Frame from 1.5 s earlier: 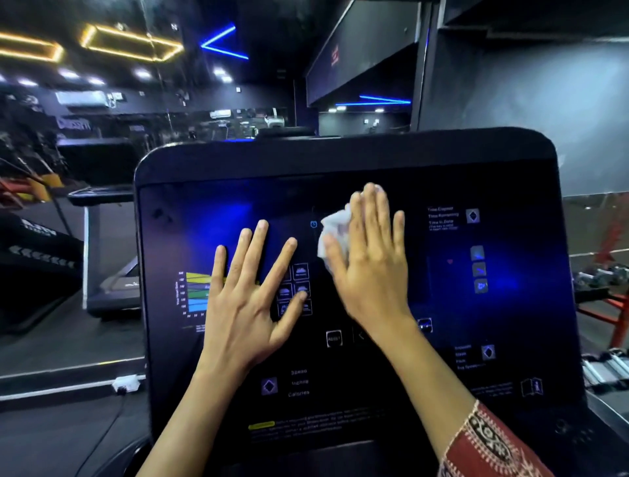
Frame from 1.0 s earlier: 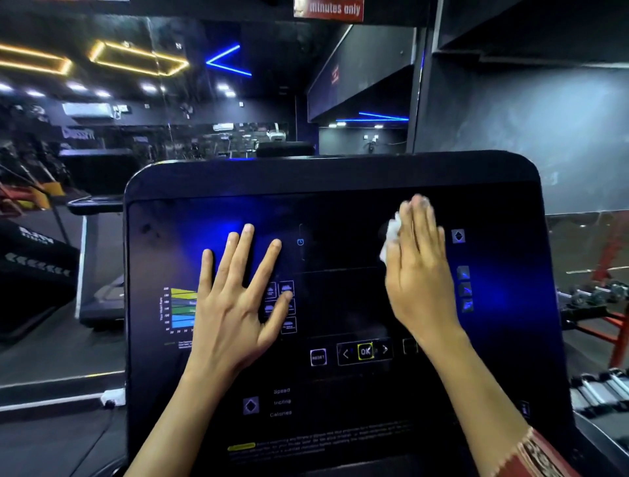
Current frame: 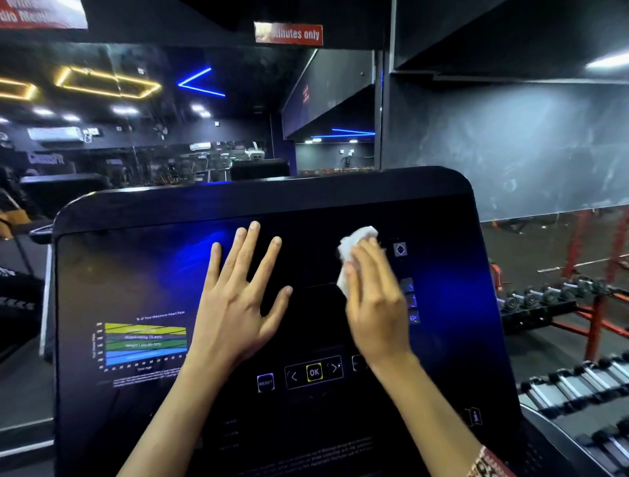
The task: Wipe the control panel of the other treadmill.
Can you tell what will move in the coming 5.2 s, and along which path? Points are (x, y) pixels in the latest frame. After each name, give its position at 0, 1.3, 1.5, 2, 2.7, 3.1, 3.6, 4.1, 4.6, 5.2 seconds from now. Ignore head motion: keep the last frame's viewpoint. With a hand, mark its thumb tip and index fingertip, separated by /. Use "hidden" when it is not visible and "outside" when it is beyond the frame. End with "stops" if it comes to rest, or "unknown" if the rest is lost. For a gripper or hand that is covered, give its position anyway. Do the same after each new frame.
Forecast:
white wet wipe: (355, 246) (245, 227) (195, 277) (196, 264) (67, 217) (70, 222) (147, 252) (242, 276) (249, 269) (104, 252)
left hand: (285, 282)/(272, 238) (179, 294)/(170, 248) (168, 296)/(161, 249) (121, 295)/(108, 246) (91, 314)/(80, 264) (84, 333)/(65, 281) (140, 311)/(130, 260) (158, 307)/(143, 259) (139, 319)/(127, 271) (59, 325)/(44, 281)
right hand: (355, 268)/(358, 248) (226, 254)/(247, 214) (220, 296)/(217, 254) (203, 288)/(201, 249) (80, 247)/(85, 209) (88, 257)/(84, 220) (150, 286)/(153, 244) (246, 293)/(260, 253) (263, 259)/(291, 231) (107, 246)/(134, 203)

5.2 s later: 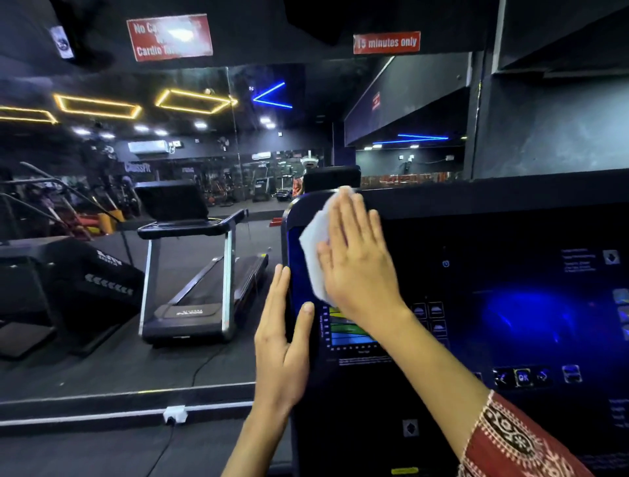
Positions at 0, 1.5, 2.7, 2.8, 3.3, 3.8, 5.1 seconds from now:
white wet wipe: (318, 244) (418, 416) (365, 375) (329, 408) (513, 352) (570, 391) (434, 396)
left hand: (312, 304)/(289, 265) (342, 453)/(319, 393) outside/(301, 439) outside/(310, 433) (401, 455)/(383, 400) (461, 452)/(440, 396) outside/(322, 424)
right hand: (326, 239)/(341, 201) (414, 415)/(428, 357) (371, 407)/(356, 358) (354, 436)/(333, 387) (513, 389)/(511, 342) (579, 423)/(579, 373) (449, 440)/(447, 385)

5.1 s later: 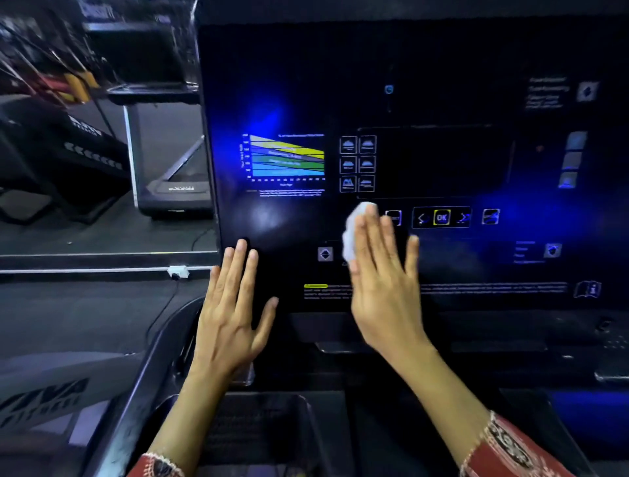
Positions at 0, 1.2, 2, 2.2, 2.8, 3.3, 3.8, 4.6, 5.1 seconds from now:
white wet wipe: (354, 231) (335, 223) (454, 92) (389, 200) (601, 224) (587, 236) (541, 145) outside (609, 175)
left hand: (271, 291)/(247, 249) (281, 254)/(263, 204) (341, 188)/(323, 134) (374, 206)/(361, 153) (451, 244)/(441, 193) (502, 258)/(493, 207) (497, 196)/(483, 140) (521, 147)/(509, 87) (528, 222)/(513, 169)
right hand: (359, 266)/(368, 222) (353, 240)/(367, 200) (441, 133)/(466, 83) (416, 217)/(418, 175) (570, 249)/(604, 216) (583, 259)/(609, 220) (534, 176)/(547, 122) outside (597, 212)/outside

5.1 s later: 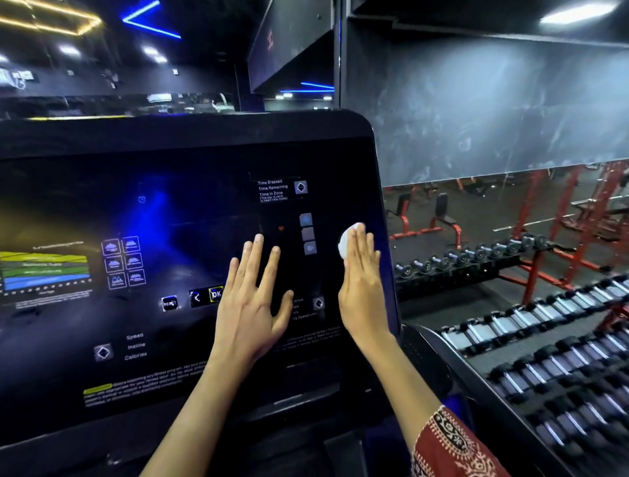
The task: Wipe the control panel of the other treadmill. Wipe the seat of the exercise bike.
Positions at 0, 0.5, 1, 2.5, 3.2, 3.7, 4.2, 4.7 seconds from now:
white wet wipe: (346, 241) (400, 310) hidden hidden hidden hidden hidden hidden
left hand: (288, 288)/(272, 247) (363, 360)/(348, 329) unknown
right hand: (352, 268)/(360, 228) (430, 344)/(411, 306) unknown

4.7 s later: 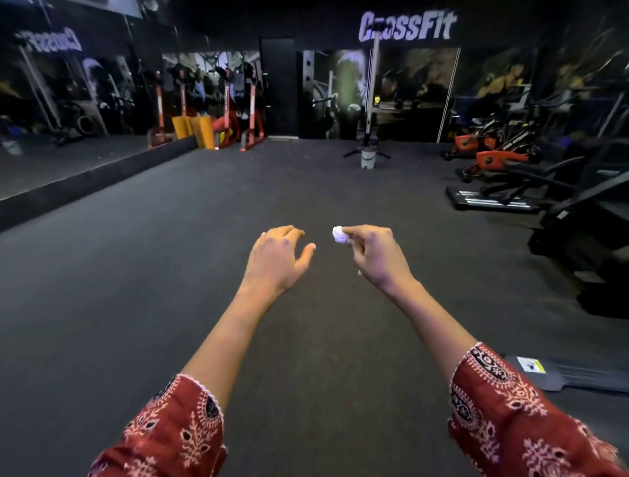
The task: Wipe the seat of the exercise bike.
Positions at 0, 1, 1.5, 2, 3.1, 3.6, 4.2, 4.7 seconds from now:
white wet wipe: (340, 235) (363, 134) (369, 121) (379, 117) (399, 106) (409, 102) (423, 100) (434, 97)
left hand: (310, 240)/(299, 226) (351, 134)/(349, 131) (360, 120)/(358, 118) (371, 115)/(370, 114) (393, 107)/(392, 106) (405, 101)/(405, 100) (419, 99)/(419, 98) (431, 96)/(430, 96)
right hand: (354, 235)/(342, 226) (366, 133)/(364, 131) (372, 121)/(370, 120) (381, 116)/(380, 115) (400, 107)/(399, 106) (410, 101)/(410, 100) (424, 100)/(424, 100) (435, 97)/(435, 97)

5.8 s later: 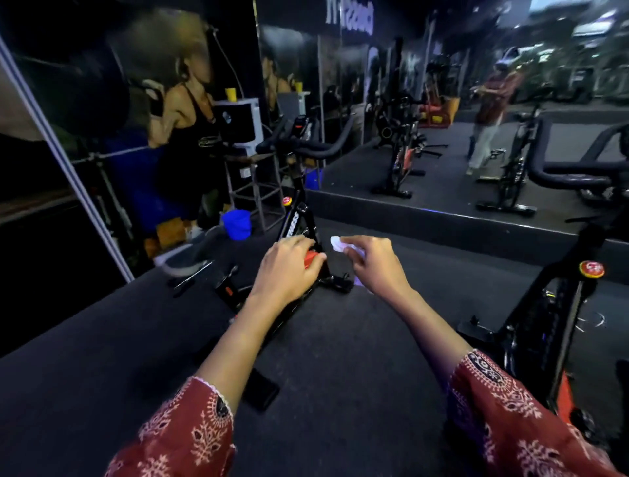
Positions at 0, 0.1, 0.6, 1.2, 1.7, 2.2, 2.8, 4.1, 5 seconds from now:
white wet wipe: (340, 245) (359, 223) (522, 229) (624, 356) (582, 375) (579, 401) outside outside outside
left hand: (324, 249)/(313, 237) (339, 227)/(329, 218) (507, 221)/(510, 214) (618, 338)/(602, 349) (608, 352)/(612, 348) (597, 383)/(606, 381) (608, 403)/(610, 400) outside outside
right hand: (350, 245)/(343, 236) (366, 227)/(360, 219) (527, 237)/(530, 231) (603, 362)/outside outside (603, 397)/(607, 404) outside outside outside

